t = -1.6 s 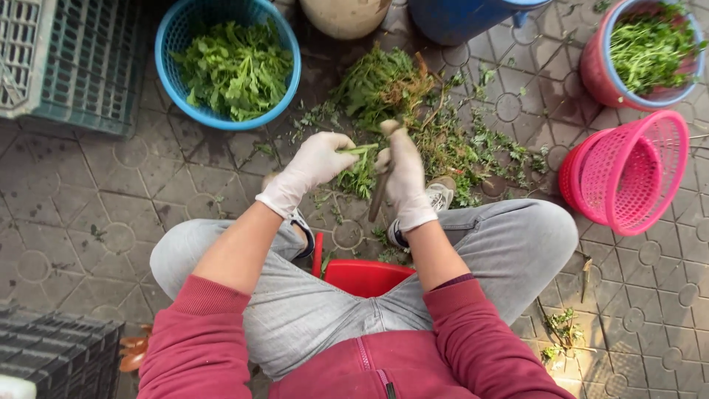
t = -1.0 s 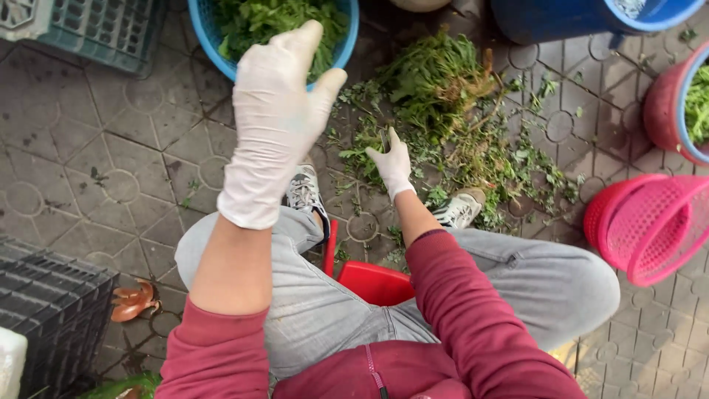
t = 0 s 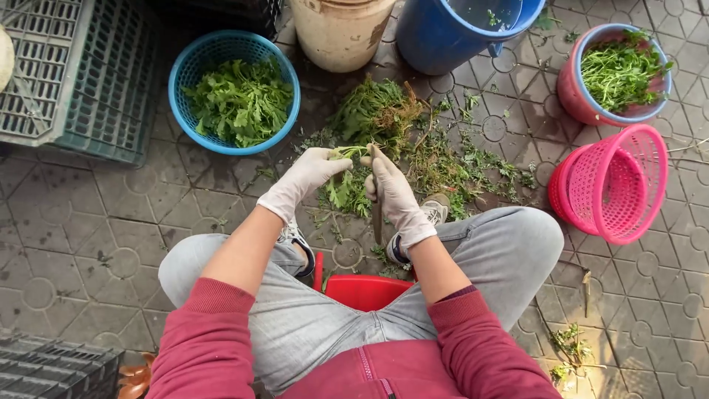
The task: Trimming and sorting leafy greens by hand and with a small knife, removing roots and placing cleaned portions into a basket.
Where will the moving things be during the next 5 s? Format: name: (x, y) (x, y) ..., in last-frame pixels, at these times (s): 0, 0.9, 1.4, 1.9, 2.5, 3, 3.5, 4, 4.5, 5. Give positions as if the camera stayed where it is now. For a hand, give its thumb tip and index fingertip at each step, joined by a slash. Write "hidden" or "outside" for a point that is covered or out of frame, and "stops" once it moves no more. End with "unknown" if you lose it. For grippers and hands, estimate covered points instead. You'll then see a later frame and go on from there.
small knife: (376, 197) (372, 193) (363, 182) (378, 192) (374, 194) (388, 207) (390, 205) (393, 202) (380, 201) (396, 188)
leafy green sprig: hidden (325, 167) (326, 167) (340, 148) (356, 173) (271, 100) hidden hidden hidden hidden
leafy green sprig: hidden hidden hidden hidden hidden hidden (357, 193) (364, 170) (360, 163) (335, 149)
left hand: (354, 167)/(351, 166) (231, 80)/(197, 50) (271, 106)/(251, 87) (343, 149)/(343, 151) (353, 170)/(352, 176) (277, 100)/(258, 94) (298, 128)/(281, 106) (369, 180)/(372, 165) (358, 169)/(361, 167) (333, 144)/(337, 146)
right hand: (375, 153)/(368, 145) (341, 188)/(333, 178) (342, 169)/(332, 166) (362, 167)/(352, 161) (368, 157)/(359, 149) (397, 165)/(394, 173) (358, 206)/(357, 207) (384, 176)/(384, 179) (372, 161)/(365, 151) (416, 137)/(403, 140)

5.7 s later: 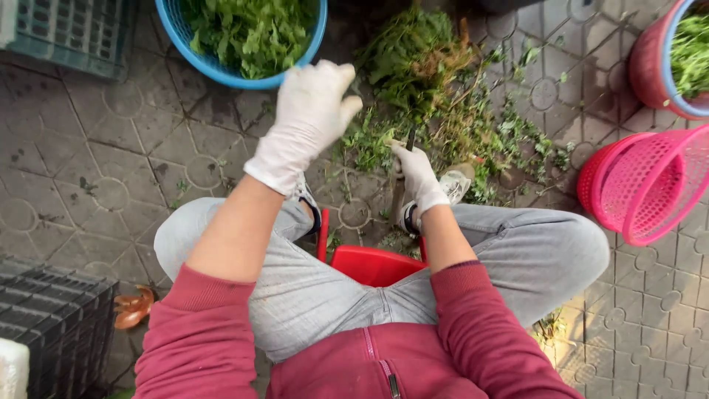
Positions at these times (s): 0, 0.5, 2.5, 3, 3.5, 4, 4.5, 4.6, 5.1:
small knife: (403, 173) (419, 180) (468, 159) hidden hidden hidden hidden (405, 128) (444, 148)
leafy green sprig: (379, 142) (381, 118) hidden hidden hidden hidden hidden hidden hidden
pile of leaf and root trimmings: (479, 139) (479, 139) (514, 170) (511, 159) stops
bunch of greens with roots: hidden (405, 71) (405, 71) (396, 59) (381, 65) (375, 90) stops
leafy green sprig: hidden hidden hidden hidden hidden hidden (368, 119) (368, 116) (390, 131)
left hand: (360, 101)/(343, 89) (382, 118)/(380, 116) (349, 154)/(348, 113) (351, 167)/(346, 120) (354, 156)/(350, 116) (342, 140)/(334, 104) (339, 136)/(331, 104) (341, 130)/(333, 102) (393, 142)/(392, 130)
right hand: (391, 149)/(385, 142) (427, 147)/(407, 122) (472, 151)/(476, 152) (398, 50)/(398, 12) (395, 112)/(388, 79) (381, 155)/(384, 151) (376, 124)/(380, 121) (382, 127)/(383, 121) (436, 125)/(430, 110)

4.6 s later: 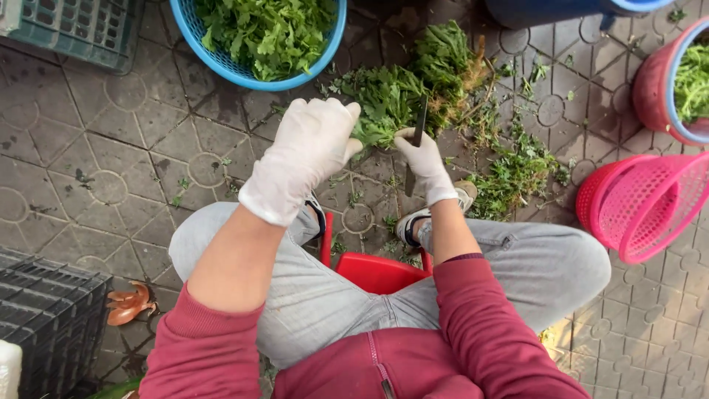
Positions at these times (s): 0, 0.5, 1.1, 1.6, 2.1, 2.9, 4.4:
small knife: (415, 145) (458, 173) (417, 193) (433, 185) (421, 206) hidden (426, 178)
leafy green sprig: (379, 131) (406, 152) (396, 143) (399, 142) (398, 152) hidden hidden
leafy green sprig: hidden hidden hidden hidden hidden (338, 150) (370, 110)
left hand: (357, 149)/(351, 121) (409, 164)/(407, 151) (405, 159)/(398, 153) (402, 153)/(396, 147) (393, 159)/(394, 144) (333, 76)/(305, 17) (366, 130)/(368, 125)
right hand: (392, 143)/(394, 136) (453, 151)/(447, 134) (416, 161)/(413, 143) (447, 166)/(437, 127) (419, 165)/(414, 137) (358, 170)/(352, 160) (449, 146)/(425, 129)

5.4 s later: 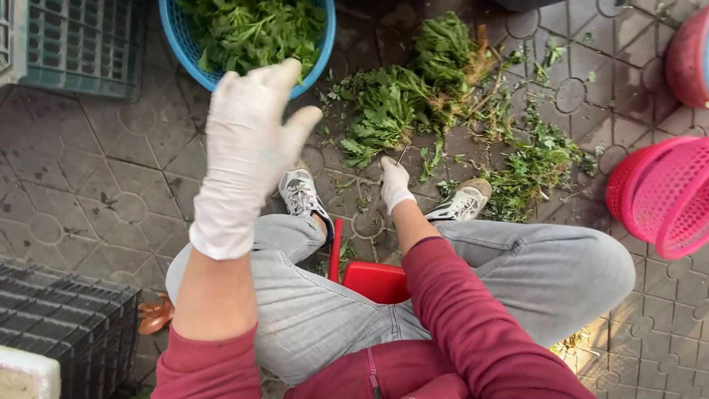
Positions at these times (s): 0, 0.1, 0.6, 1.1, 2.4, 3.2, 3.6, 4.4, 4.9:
small knife: hidden hidden (406, 164) (442, 193) hidden (448, 173) (425, 200) (427, 194) (444, 182)
leafy green sprig: (363, 151) (363, 151) (371, 162) (402, 161) hidden hidden hidden hidden hidden
leafy green sprig: hidden hidden hidden hidden (376, 136) (402, 154) (385, 154) (391, 168) (318, 72)
left hand: (316, 110)/(290, 85) (329, 126)/(312, 89) (365, 154)/(368, 125) (402, 161)/(401, 147) (190, 42)/outside (394, 163)/(395, 142) (374, 146)/(378, 136) (394, 154)/(395, 149) (316, 85)/(307, 55)
right hand: (384, 157)/(385, 159) (381, 149)/(384, 157) (388, 153)/(392, 158) (476, 155)/(429, 141) (390, 152)/(391, 152) (423, 147)/(427, 133) (422, 156)/(405, 154) (430, 174)/(417, 137) (483, 141)/(463, 143)

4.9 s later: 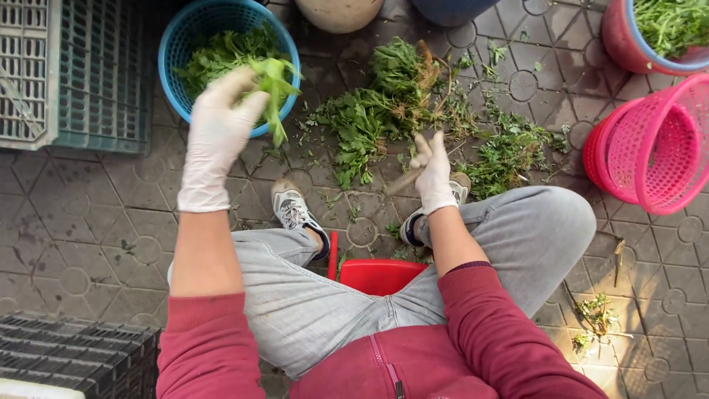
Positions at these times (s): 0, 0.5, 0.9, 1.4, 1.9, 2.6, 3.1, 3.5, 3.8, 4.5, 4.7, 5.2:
small knife: (414, 174) (399, 173) (386, 172) (403, 167) (402, 167) (388, 192) (388, 190) (389, 177) (389, 170) (390, 154) (399, 161) (391, 167)
leafy green sprig: (353, 164) (343, 155) (335, 151) (361, 158) (361, 167) (353, 154) (357, 153) (234, 70) hidden hidden hidden hidden
leafy green sprig: hidden hidden hidden hidden hidden hidden hidden hidden (357, 141) (343, 135) (360, 148) (348, 130)
left hand: (272, 97)/(259, 74) (248, 98)/(223, 67) (324, 132)/(312, 119) (360, 151)/(357, 139) (360, 163)/(358, 149) (349, 152)/(350, 142) (352, 159)/(350, 148) (244, 84)/(206, 65) (230, 85)/(196, 56) (303, 115)/(293, 105) (358, 163)/(360, 126) (357, 138)/(349, 137)
right hand: (437, 130)/(423, 137) (353, 175)/(352, 166) (367, 161)/(358, 154) (375, 145)/(389, 121) (410, 125)/(404, 129) (362, 160)/(360, 133) (376, 142)/(373, 132) (415, 148)/(412, 147) (388, 149)/(385, 143) (372, 143)/(370, 140) (376, 145)/(376, 140) (389, 130)/(378, 120)

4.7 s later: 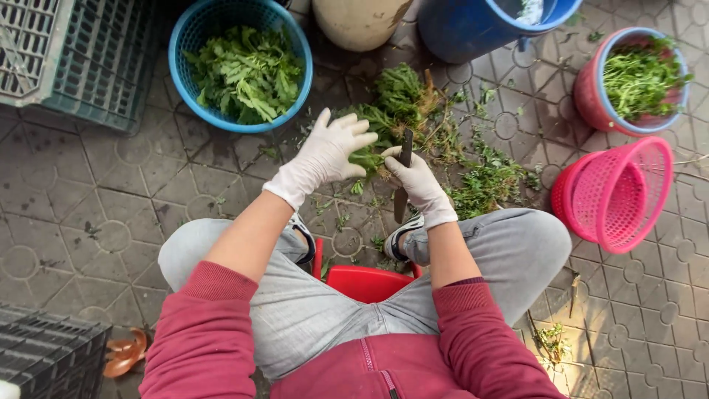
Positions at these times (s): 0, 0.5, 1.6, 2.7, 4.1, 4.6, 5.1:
small knife: (403, 175) (397, 180) (387, 197) (410, 182) (399, 190) (386, 200) (383, 200)
leafy green sprig: (368, 158) (360, 140) (360, 145) (344, 141) hidden hidden hidden
leafy green sprig: hidden hidden hidden hidden (362, 151) (353, 151) (347, 149)
left hand: (364, 172)/(372, 137) (368, 148)/(359, 147) (372, 158)/(361, 151) (353, 155)/(347, 151) (357, 146)/(355, 138) (362, 160)/(357, 152) (362, 160)/(353, 150)
right hand: (384, 157)/(383, 153) (401, 144)/(389, 134) (374, 159)/(374, 138) (450, 140)/(433, 141) (403, 148)/(379, 142) (370, 161)/(367, 143) (367, 166)/(364, 150)

